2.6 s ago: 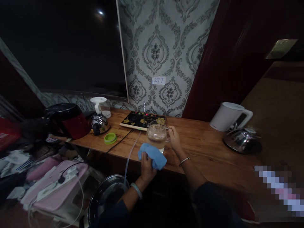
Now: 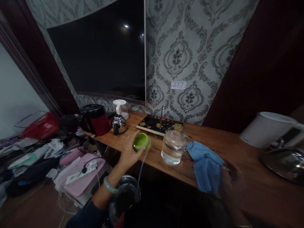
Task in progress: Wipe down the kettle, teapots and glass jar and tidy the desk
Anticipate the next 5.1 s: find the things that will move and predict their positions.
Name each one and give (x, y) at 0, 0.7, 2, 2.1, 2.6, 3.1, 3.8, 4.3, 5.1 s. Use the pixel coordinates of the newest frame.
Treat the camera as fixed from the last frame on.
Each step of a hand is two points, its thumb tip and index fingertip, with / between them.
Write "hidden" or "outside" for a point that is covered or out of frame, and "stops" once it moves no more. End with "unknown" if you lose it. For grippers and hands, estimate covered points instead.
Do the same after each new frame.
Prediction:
green round lid: (141, 142) (183, 163) (181, 124) (181, 125) (182, 126) (179, 127) (177, 126) (177, 126) (177, 130)
left hand: (143, 147)/(140, 131) (178, 176)/(174, 152) (181, 133)/(180, 118) (181, 134)/(181, 121) (184, 130)/(182, 121) (176, 121)/(175, 123) (174, 122)/(174, 123) (173, 122)/(172, 125) (174, 124)/(172, 128)

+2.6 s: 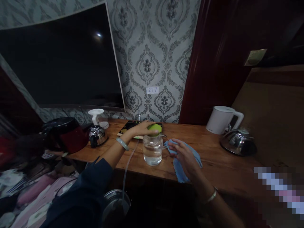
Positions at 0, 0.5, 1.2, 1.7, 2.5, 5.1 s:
blue cloth: (186, 158) (186, 158) (186, 158) (186, 158) (186, 158) (114, 152)
left hand: (157, 132)/(156, 124) (150, 125)/(151, 127) (150, 126)/(150, 127) (149, 126)/(149, 129) (151, 128)/(149, 132) (116, 152)/(114, 145)
right hand: (173, 144)/(172, 140) (156, 125)/(155, 129) (158, 125)/(158, 130) (151, 126)/(151, 125) (148, 133)/(148, 127) (154, 170)/(151, 157)

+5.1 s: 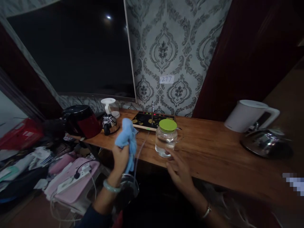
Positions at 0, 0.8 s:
blue cloth: (127, 141) (119, 138)
left hand: (129, 140)/(127, 134) (166, 151)/(155, 138)
right hand: (167, 162)/(165, 149) (182, 129)/(180, 130)

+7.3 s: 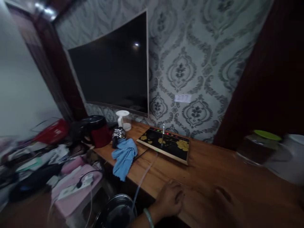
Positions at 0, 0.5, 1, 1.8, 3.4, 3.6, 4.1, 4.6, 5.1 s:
small steel teapot with black handle: (119, 136) (119, 136) (118, 136) (118, 135) (162, 174) stops
left hand: (181, 197)/(185, 197) (164, 181)/(169, 181) (113, 142)/(112, 141) (115, 137)/(114, 141) (154, 177)/(151, 187) (155, 178)/(152, 187) (155, 163)/(156, 182) (158, 171)/(153, 183) (156, 185)/(154, 182)

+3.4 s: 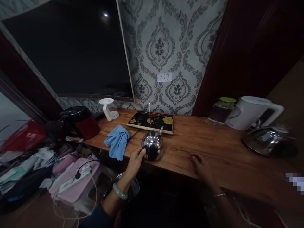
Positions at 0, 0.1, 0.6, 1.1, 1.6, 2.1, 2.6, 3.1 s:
left hand: (146, 148)/(145, 157) (147, 149)/(146, 156) (146, 138)/(149, 152) (149, 144)/(146, 154) (149, 154)/(147, 153) (145, 151)/(146, 151) (144, 149)/(144, 148) (143, 146)/(143, 144)
right hand: (192, 155)/(190, 156) (192, 155)/(190, 156) (192, 156)/(190, 156) (192, 156)/(189, 156) (192, 156)/(190, 155) (192, 156)/(190, 156) (185, 155)/(182, 155) (163, 154)/(161, 145)

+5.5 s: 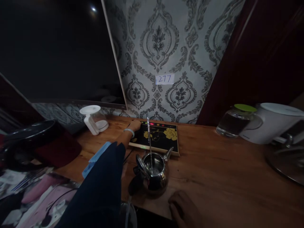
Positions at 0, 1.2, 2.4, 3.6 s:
right hand: (173, 205)/(168, 206) (181, 190)/(182, 199) (163, 188)/(165, 195) (164, 191)/(167, 200)

